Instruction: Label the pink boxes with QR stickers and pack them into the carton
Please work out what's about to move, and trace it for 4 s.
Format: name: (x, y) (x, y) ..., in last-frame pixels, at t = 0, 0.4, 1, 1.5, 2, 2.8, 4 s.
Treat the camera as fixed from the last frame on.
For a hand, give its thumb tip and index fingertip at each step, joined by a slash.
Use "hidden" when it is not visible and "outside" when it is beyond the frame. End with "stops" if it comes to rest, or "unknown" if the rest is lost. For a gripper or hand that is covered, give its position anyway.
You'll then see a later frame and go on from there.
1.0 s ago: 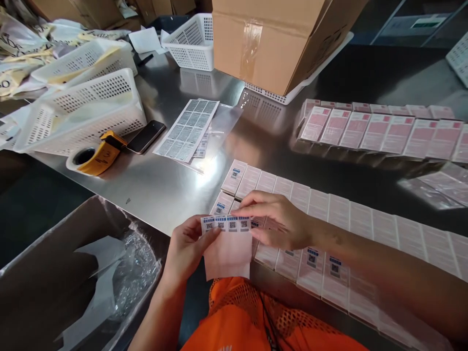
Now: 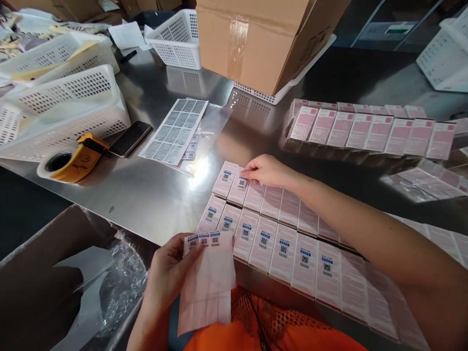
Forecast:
white sticker backing sheet: (208, 281) (210, 279) (217, 280) (221, 278) (219, 280) (220, 279) (233, 284)
QR sticker: (215, 239) (219, 239) (227, 244) (280, 240) (258, 185) stops
QR sticker: (204, 240) (208, 240) (214, 245) (219, 238) (216, 243) (217, 244) (275, 192)
QR sticker: (193, 242) (197, 241) (201, 246) (207, 239) (205, 245) (207, 244) (218, 246)
left hand: (203, 242)/(201, 241) (207, 242)/(205, 240) (212, 246)/(209, 244) (219, 240)/(215, 238) (216, 245)/(212, 242) (216, 245)/(212, 243) (224, 248)/(220, 259)
right hand: (238, 174)/(245, 181) (238, 174)/(244, 181) (241, 180)/(244, 154) (250, 227)/(251, 226) (255, 179)/(259, 185) (255, 183)/(258, 185) (275, 183)/(280, 191)

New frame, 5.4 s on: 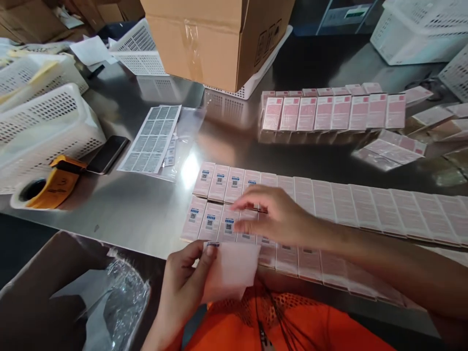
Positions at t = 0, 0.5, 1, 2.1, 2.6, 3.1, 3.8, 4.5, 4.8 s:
white sticker backing sheet: (228, 271) (258, 275) (246, 271) (245, 268) (233, 264) (294, 248) (313, 267) (292, 283) (292, 284)
QR sticker: (213, 245) (269, 173) (269, 190) stops
QR sticker: hidden hidden hidden hidden hidden hidden (348, 247) (286, 194) (285, 195)
QR sticker: hidden hidden hidden hidden hidden hidden (299, 234) (299, 266) (300, 267)
QR sticker: hidden hidden hidden hidden hidden hidden (286, 231) (284, 253) (285, 254)
QR sticker: hidden hidden hidden hidden hidden hidden (274, 226) (269, 245) (270, 246)
left hand: (213, 246)/(216, 260) (240, 267)/(233, 281) (231, 260)/(229, 273) (231, 260)/(225, 275) (216, 233)/(219, 247) (233, 230)/(262, 238) (284, 230)/(267, 245) (271, 245)/(271, 256) (272, 246)/(274, 258)
right hand: (234, 222)/(232, 206) (270, 180)/(272, 180) (270, 181)/(274, 188) (270, 184)/(274, 188) (262, 196)/(261, 185) (312, 247)/(301, 256) (352, 236)/(351, 242) (284, 185)/(287, 191) (283, 185)/(286, 192)

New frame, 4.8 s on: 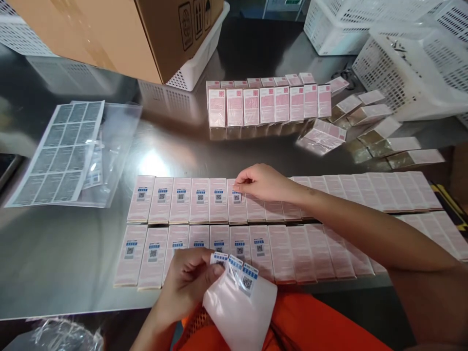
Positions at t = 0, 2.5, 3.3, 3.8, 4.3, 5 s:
white sticker backing sheet: (240, 302) hidden hidden hidden (248, 280) (243, 279)
QR sticker: (249, 279) hidden (336, 234) (308, 212) (286, 196) (259, 195)

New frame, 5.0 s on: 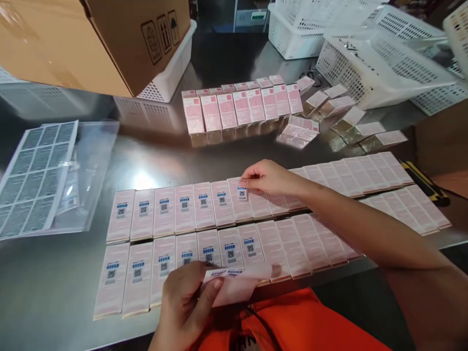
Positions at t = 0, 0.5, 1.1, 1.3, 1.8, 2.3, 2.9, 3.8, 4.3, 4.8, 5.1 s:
white sticker backing sheet: (235, 284) (237, 282) (232, 276) (230, 268) (228, 272) (229, 273) (230, 272) (233, 282) (233, 281) (234, 281) (234, 274)
QR sticker: (235, 272) (234, 274) (225, 258) (224, 243) (264, 197) (257, 188) stops
QR sticker: (218, 274) (218, 276) (210, 260) (210, 245) (210, 243) (210, 244) (210, 245) (280, 164) (274, 186) stops
left hand: (214, 275)/(217, 278) (218, 274)/(226, 271) (214, 264)/(210, 284) (213, 254)/(207, 278) (215, 255)/(203, 278) (215, 254)/(204, 280) (215, 254)/(208, 278) (216, 270)/(201, 295) (215, 269)/(204, 298) (219, 270)/(204, 298) (219, 260)/(211, 283)
right hand: (238, 184)/(244, 190) (236, 186)/(240, 191) (238, 189)/(234, 160) (228, 204)/(226, 191) (265, 202)/(265, 202) (256, 179)/(260, 184) (254, 180)/(260, 181) (278, 160)/(280, 163) (272, 178)/(276, 183) (269, 180)/(274, 183) (269, 191)/(278, 145)

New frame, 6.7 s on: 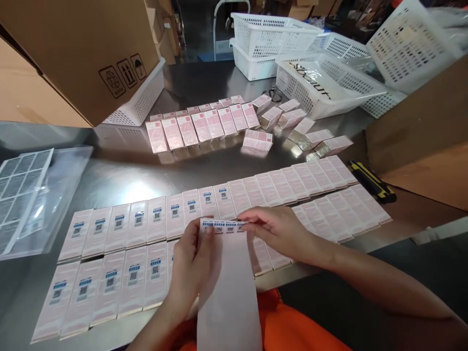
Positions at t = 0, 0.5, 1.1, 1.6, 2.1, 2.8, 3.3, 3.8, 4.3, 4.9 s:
white sticker backing sheet: (227, 285) (228, 282) (232, 272) (233, 269) (234, 270) (233, 273) (227, 279) (231, 276) (233, 275) (232, 272)
QR sticker: (241, 227) (243, 184) (241, 193) stops
QR sticker: (230, 227) (233, 237) (235, 238) (236, 237) (236, 238) (236, 238) (231, 237) (233, 240) (257, 185) (256, 189)
left hand: (211, 226)/(211, 222) (213, 240)/(216, 235) (219, 241)/(221, 235) (220, 241)/(220, 235) (219, 242)/(220, 236) (219, 241)/(220, 236) (212, 237)/(215, 236) stops
right hand: (245, 224)/(236, 220) (241, 176)/(244, 181) (235, 183)/(240, 188) (234, 185)/(240, 191) (235, 186)/(241, 191) (236, 191)/(239, 192) (228, 230)/(229, 224) (239, 242)/(237, 246) (254, 176)/(259, 182) (252, 183)/(256, 187)

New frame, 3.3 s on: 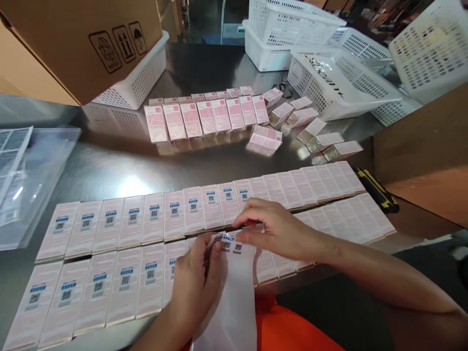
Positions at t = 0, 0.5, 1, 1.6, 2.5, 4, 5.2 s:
white sticker backing sheet: (233, 292) (236, 288) (237, 285) (236, 282) (233, 293) (236, 284) (243, 287)
QR sticker: (238, 246) (241, 250) (266, 187) (263, 191) (278, 190) stops
right hand: (234, 237)/(235, 229) (247, 252)/(244, 255) (263, 178)/(267, 184) (259, 184)/(263, 188) (230, 254)/(232, 258) (275, 183)/(279, 186) (247, 258)/(244, 234)

